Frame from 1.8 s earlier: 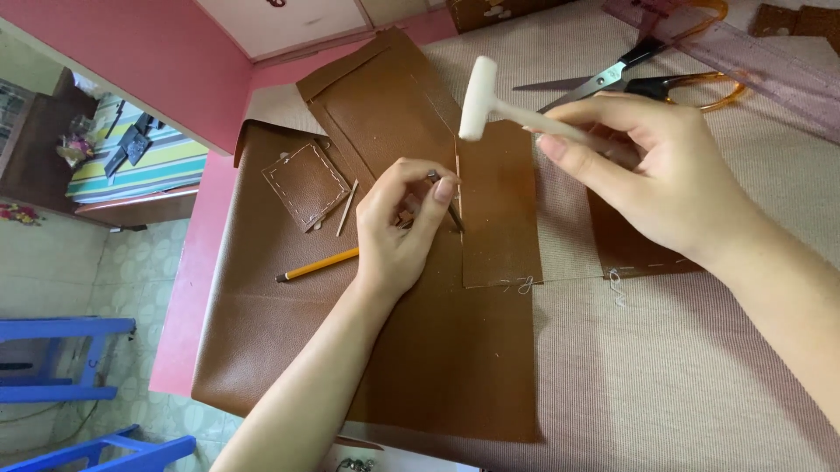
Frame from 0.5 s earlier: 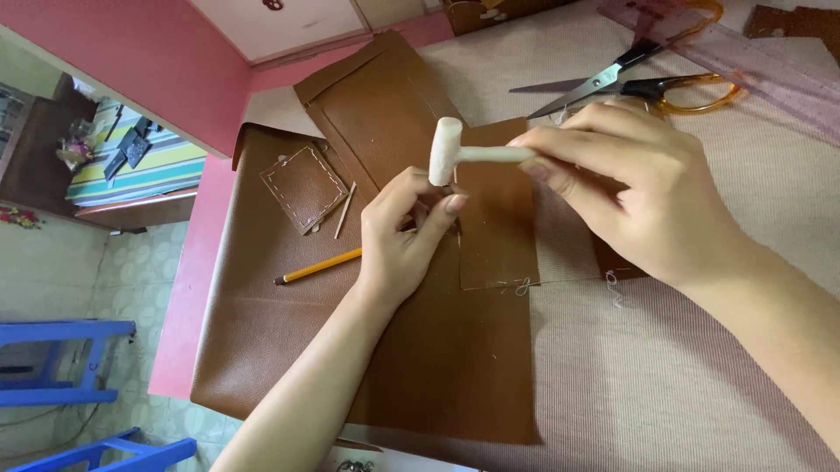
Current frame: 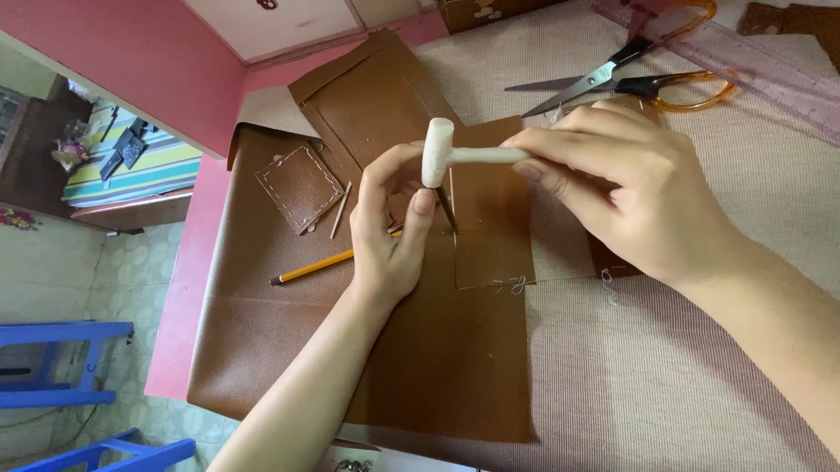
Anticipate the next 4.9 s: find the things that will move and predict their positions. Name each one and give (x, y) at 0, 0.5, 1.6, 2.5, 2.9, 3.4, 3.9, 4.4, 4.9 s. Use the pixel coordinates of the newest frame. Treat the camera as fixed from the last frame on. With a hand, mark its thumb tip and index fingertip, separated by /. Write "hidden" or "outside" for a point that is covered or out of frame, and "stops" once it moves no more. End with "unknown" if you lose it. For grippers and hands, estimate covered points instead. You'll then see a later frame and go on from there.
small white mallet: (488, 156) (487, 153) (507, 147) (509, 142) (505, 167) (505, 158) (516, 162) (531, 143) (516, 169)
left hand: (425, 193)/(416, 152) (448, 194)/(445, 187) (451, 194)/(445, 185) (451, 196)/(444, 182) (444, 198)/(441, 182) (447, 196)/(438, 183) stops
right hand: (522, 166)/(507, 140) (526, 162)/(514, 137) (531, 165)/(526, 160) (532, 169)/(531, 151) (529, 183)/(498, 155) (531, 179)/(499, 146) (529, 181)/(504, 150) (537, 171)/(532, 161) (523, 188)/(554, 200)

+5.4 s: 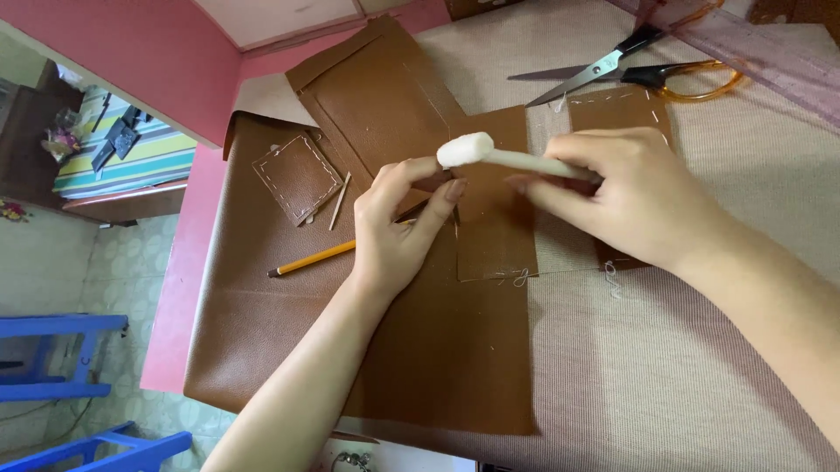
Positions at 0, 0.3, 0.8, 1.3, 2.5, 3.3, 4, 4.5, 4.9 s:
small white mallet: (517, 160) (547, 127) (539, 144) (550, 129) (514, 154) (518, 140) (515, 150) (522, 150) (523, 142)
thin metal leather punch: (455, 202) (454, 199) (454, 199) (454, 197) (454, 195) (453, 196) (451, 184) stops
right hand: (521, 185)/(567, 202) (527, 159)/(594, 184) (528, 167)/(563, 188) (534, 160)/(593, 193) (526, 176)/(560, 193) (535, 170)/(569, 183) (535, 172)/(559, 171) (537, 172)/(561, 172) (545, 165)/(559, 175)

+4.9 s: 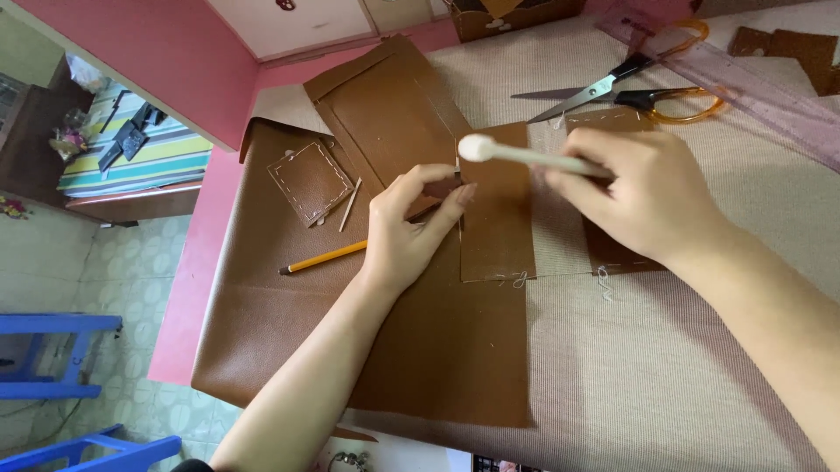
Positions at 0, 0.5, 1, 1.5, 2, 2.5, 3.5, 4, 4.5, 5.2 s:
small white mallet: (525, 156) (528, 195) (525, 161) (522, 148) (528, 141) (516, 151) (519, 160) (526, 150) (519, 142) (546, 142)
left hand: (467, 195)/(460, 180) (458, 197)/(459, 181) (474, 198)/(465, 187) (474, 198)/(463, 192) (477, 197)/(463, 194) (476, 199)/(463, 195) (475, 200)/(460, 200) stops
right hand: (545, 178)/(557, 187) (525, 185)/(577, 208) (534, 180)/(564, 202) (554, 152)/(573, 192) (566, 151)/(578, 178) (554, 166)/(556, 179) (563, 170)/(564, 175) (566, 163)/(571, 176) (545, 152)/(514, 169) (564, 163)/(549, 164)

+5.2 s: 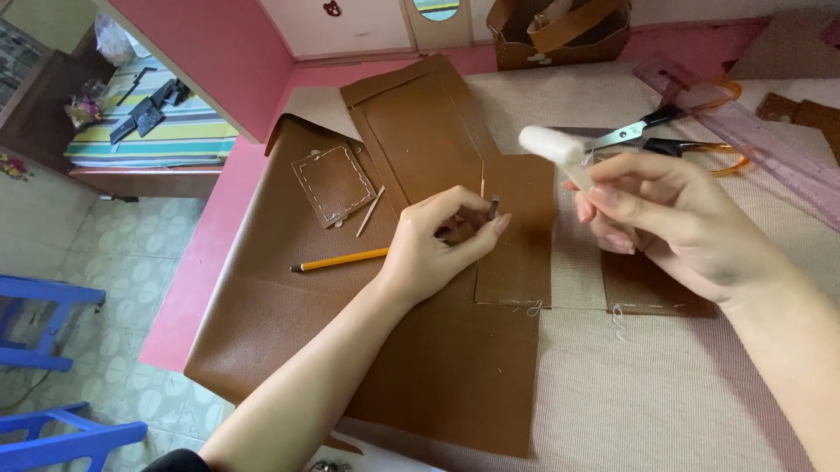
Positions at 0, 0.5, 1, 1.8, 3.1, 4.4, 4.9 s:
small white mallet: (580, 178) (583, 168) (602, 140) (569, 198) (601, 162) (607, 162) (609, 162)
right hand: (595, 201)/(581, 199) (602, 194)/(565, 199) (621, 164)/(581, 166) (562, 206)/(524, 206) (594, 169)/(604, 205) (578, 190)/(584, 201) (581, 189)/(588, 201)

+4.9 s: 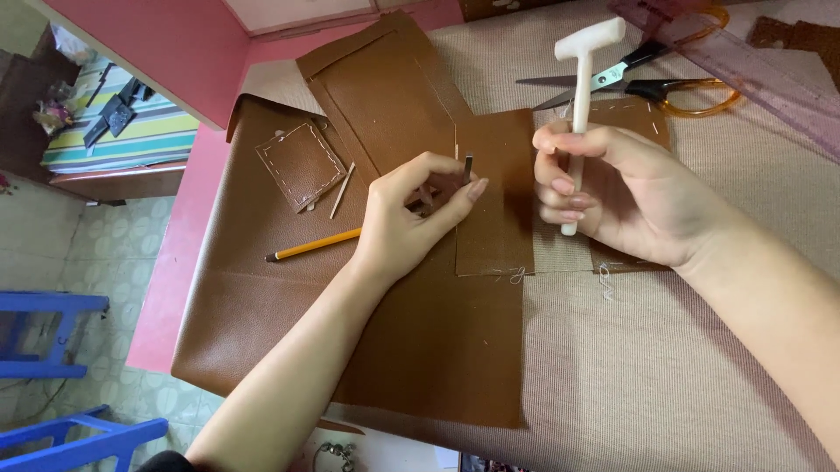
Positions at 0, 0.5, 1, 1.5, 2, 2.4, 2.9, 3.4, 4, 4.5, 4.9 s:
small white mallet: (580, 110) (601, 97) (599, 99) (597, 100) (581, 111) stops
right hand: (552, 144)/(560, 156) (593, 137)/(593, 153) (596, 146)/(592, 155) (580, 144)/(581, 156) (538, 159)/(535, 161) (537, 150)/(535, 164) (542, 175)/(547, 146) (555, 178)/(552, 145) (560, 180)/(564, 147) (565, 182)/(571, 145) (560, 185)/(571, 146)

